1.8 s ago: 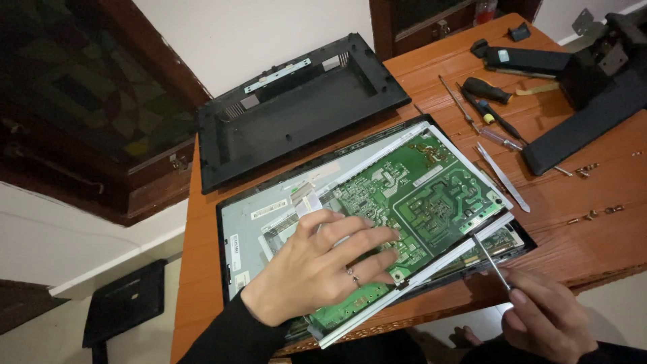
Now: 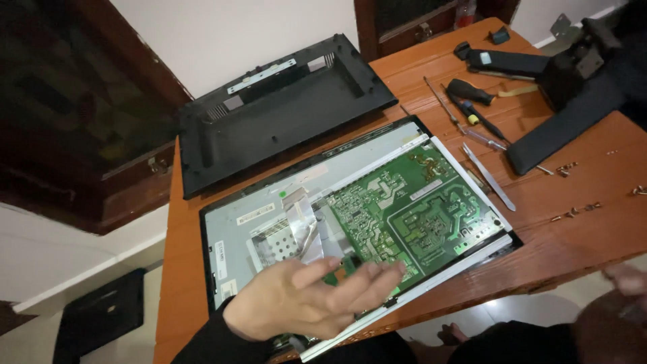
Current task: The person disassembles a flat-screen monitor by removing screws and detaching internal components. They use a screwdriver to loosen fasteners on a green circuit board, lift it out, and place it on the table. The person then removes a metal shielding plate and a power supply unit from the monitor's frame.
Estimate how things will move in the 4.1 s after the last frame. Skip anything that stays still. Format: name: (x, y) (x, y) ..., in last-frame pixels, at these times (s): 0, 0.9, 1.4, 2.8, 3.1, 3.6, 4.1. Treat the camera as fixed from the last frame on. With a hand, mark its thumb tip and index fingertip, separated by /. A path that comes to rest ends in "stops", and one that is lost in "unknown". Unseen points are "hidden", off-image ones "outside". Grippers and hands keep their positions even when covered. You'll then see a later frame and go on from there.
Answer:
large green and brown power circuit board: (412, 212) (412, 212) (393, 193) (395, 185) (396, 179) (387, 187) (380, 190)
metal shielding tray with small board and ribbon cable: (374, 233) (374, 233) (354, 213) (357, 195) (360, 192) (354, 198) (346, 202)
screwdriver with clear purple handle: hidden (579, 192) (579, 192) (580, 300) (470, 280) (453, 288) (448, 293)
left hand: (350, 268)/(404, 273) (440, 308)/(447, 306) (437, 251)/(423, 245) (409, 224)/(398, 216) (401, 215)/(394, 220) (406, 226)/(388, 204) (415, 231)/(403, 244)
right hand: (623, 313)/(603, 305) (491, 216)/(469, 202) (484, 203)/(461, 187) (602, 284)/(580, 320) (484, 312)/(470, 268) (468, 293)/(450, 271) (463, 296)/(445, 275)

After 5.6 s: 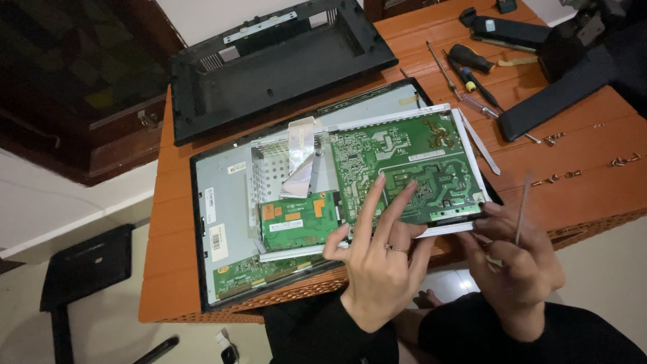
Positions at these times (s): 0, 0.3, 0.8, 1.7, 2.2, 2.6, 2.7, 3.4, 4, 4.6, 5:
large green and brown power circuit board: (406, 172) (406, 171) (410, 175) (401, 172) (396, 175) (395, 176) (393, 170) (391, 161) (390, 172) (396, 170) (396, 169)
metal shielding tray with small board and ribbon cable: (367, 182) (367, 182) (370, 182) (363, 180) (356, 185) (354, 188) (352, 184) (353, 173) (351, 182) (358, 178) (355, 172)
screwdriver with clear purple handle: (517, 241) (505, 236) (512, 238) (504, 245) (495, 252) (487, 242) (486, 230) (472, 211) (458, 234) (484, 236) (472, 242)
left hand: (433, 228)/(414, 243) (431, 228)/(413, 247) (436, 224)/(419, 247) (425, 223)/(411, 234) (421, 233)/(412, 223) (425, 226)/(411, 240) (442, 235)/(412, 227) (418, 204)/(422, 172) (395, 212)/(418, 192) (415, 220)/(420, 197) (412, 223)/(415, 201)
right hand: (459, 232)/(488, 250) (466, 229)/(486, 246) (465, 230)/(485, 250) (465, 230)/(471, 230) (460, 247)/(486, 254) (451, 238)/(476, 245) (450, 232)/(474, 236) (454, 215)/(467, 227) (441, 232)/(460, 255) (446, 226)/(457, 245) (434, 232)/(447, 257)

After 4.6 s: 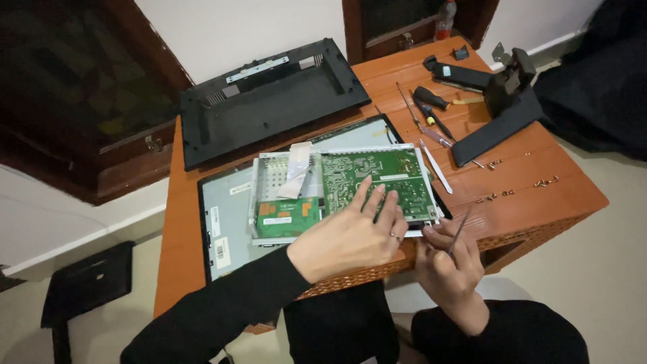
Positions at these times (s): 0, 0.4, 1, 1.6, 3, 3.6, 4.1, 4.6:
large green and brown power circuit board: (376, 188) (376, 188) (385, 191) (394, 199) (406, 200) (402, 195) (399, 188) (400, 186)
metal shielding tray with small board and ribbon cable: (344, 195) (342, 190) (353, 194) (362, 201) (364, 203) (367, 202) (368, 200) (361, 197)
screwdriver with clear purple handle: (452, 245) (442, 250) (484, 236) (472, 255) (509, 232) (437, 240) (442, 217) (446, 200)
left hand: (392, 231)/(396, 211) (390, 234)/(392, 215) (394, 250)/(378, 250) (392, 255)/(419, 248) (346, 234)/(336, 223) (362, 264)/(345, 199) (360, 254)/(340, 215) (361, 244)/(332, 217)
right hand: (421, 236)/(430, 253) (411, 242)/(422, 264) (439, 237)/(460, 241) (459, 258)/(440, 227) (464, 243)/(472, 236) (408, 245)/(413, 236) (411, 221)/(420, 217) (427, 216)/(421, 207)

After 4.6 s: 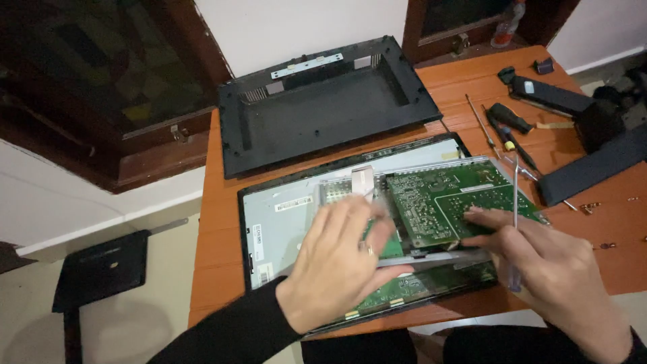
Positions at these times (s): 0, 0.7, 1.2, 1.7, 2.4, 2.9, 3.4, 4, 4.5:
large green and brown power circuit board: (457, 204) (470, 200) (473, 206) (472, 211) (464, 210) (463, 202) (465, 210) (470, 214) (465, 204)
metal shielding tray with small board and ribbon cable: (419, 217) (432, 207) (436, 211) (432, 218) (424, 217) (428, 222) (426, 218) (427, 218) (425, 212)
screwdriver with clear purple handle: (515, 229) (622, 283) (614, 238) (593, 249) (580, 252) (598, 257) (617, 270) (622, 260) (624, 254)
left hand: (413, 272)/(382, 237) (423, 264)/(408, 253) (427, 262)/(400, 260) (438, 264)/(392, 269) (435, 263)/(391, 270) (431, 254)/(385, 273) (438, 268)/(384, 276) (385, 222)/(388, 215) (384, 230)/(398, 215)
right hand: (486, 242)/(483, 233) (544, 266)/(550, 284) (536, 259)/(569, 255) (537, 269)/(568, 278) (511, 259)/(562, 287) (536, 249)/(582, 292) (527, 253)/(590, 270) (568, 269)/(541, 258) (562, 260)/(550, 231)

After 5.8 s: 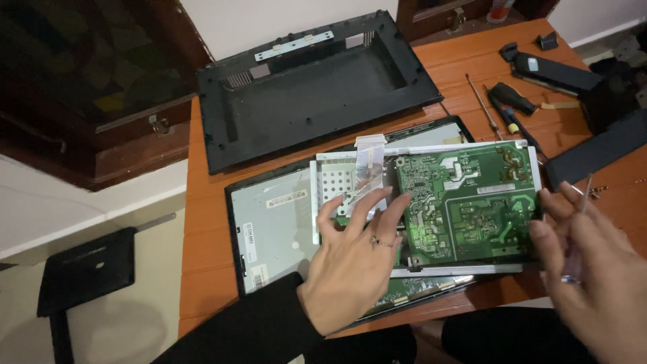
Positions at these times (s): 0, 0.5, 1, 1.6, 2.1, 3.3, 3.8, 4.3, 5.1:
large green and brown power circuit board: (467, 204) (470, 205) (478, 205) (478, 203) (478, 206) (580, 201) (586, 204) (510, 201) (506, 212)
metal shielding tray with small board and ribbon cable: (423, 210) (425, 210) (426, 211) (422, 217) (422, 218) (409, 194) (406, 193) (408, 208) (413, 206)
screwdriver with clear purple handle: (578, 231) (583, 234) (630, 241) (612, 261) hidden hidden hidden (630, 224) (608, 226)
left hand: (394, 241)/(404, 199) (374, 255)/(405, 195) (395, 239)/(400, 195) (398, 241)/(396, 198) (400, 241)/(396, 214) (387, 222)/(371, 246) (394, 223)/(382, 217) (417, 233)/(416, 220) (429, 261)/(413, 237)
right hand: (537, 230)/(542, 230) (549, 218)/(549, 216) (538, 222)/(591, 242) (538, 227)/(592, 231) (553, 212)/(566, 200) (599, 263)/(622, 241) (644, 226)/outside (581, 205)/(608, 217) (577, 207)/(590, 215)

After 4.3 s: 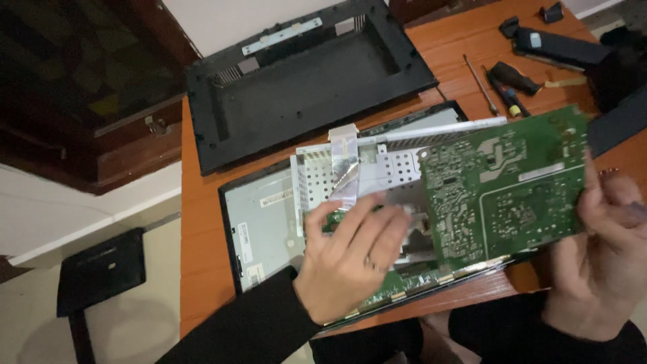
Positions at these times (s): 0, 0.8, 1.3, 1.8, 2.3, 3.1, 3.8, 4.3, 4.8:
large green and brown power circuit board: (508, 189) (504, 200) (504, 204) (499, 215) (491, 241) (418, 169) (384, 158) (384, 155) (379, 150)
metal shielding tray with small board and ribbon cable: (404, 199) (406, 198) (418, 199) stops
screwdriver with clear purple handle: (637, 210) (614, 212) (609, 214) (619, 220) outside (629, 171) (567, 184) (565, 187) (572, 183)
left hand: (408, 227)/(404, 215) (417, 258)/(398, 235) (404, 266)/(398, 249) (414, 277)/(412, 256) (439, 277)/(444, 272) (347, 190)/(357, 181) (339, 185)/(342, 169) (340, 184)/(345, 187) (338, 182)/(346, 182)
right hand: (584, 191)/(612, 203) (580, 193)/(594, 201) (572, 198)/(593, 205) (575, 193)/(599, 204) (591, 206)/(630, 205) (646, 170)/(633, 144) (568, 197)/(552, 191) (545, 200)/(556, 192) (569, 171)/(570, 169)

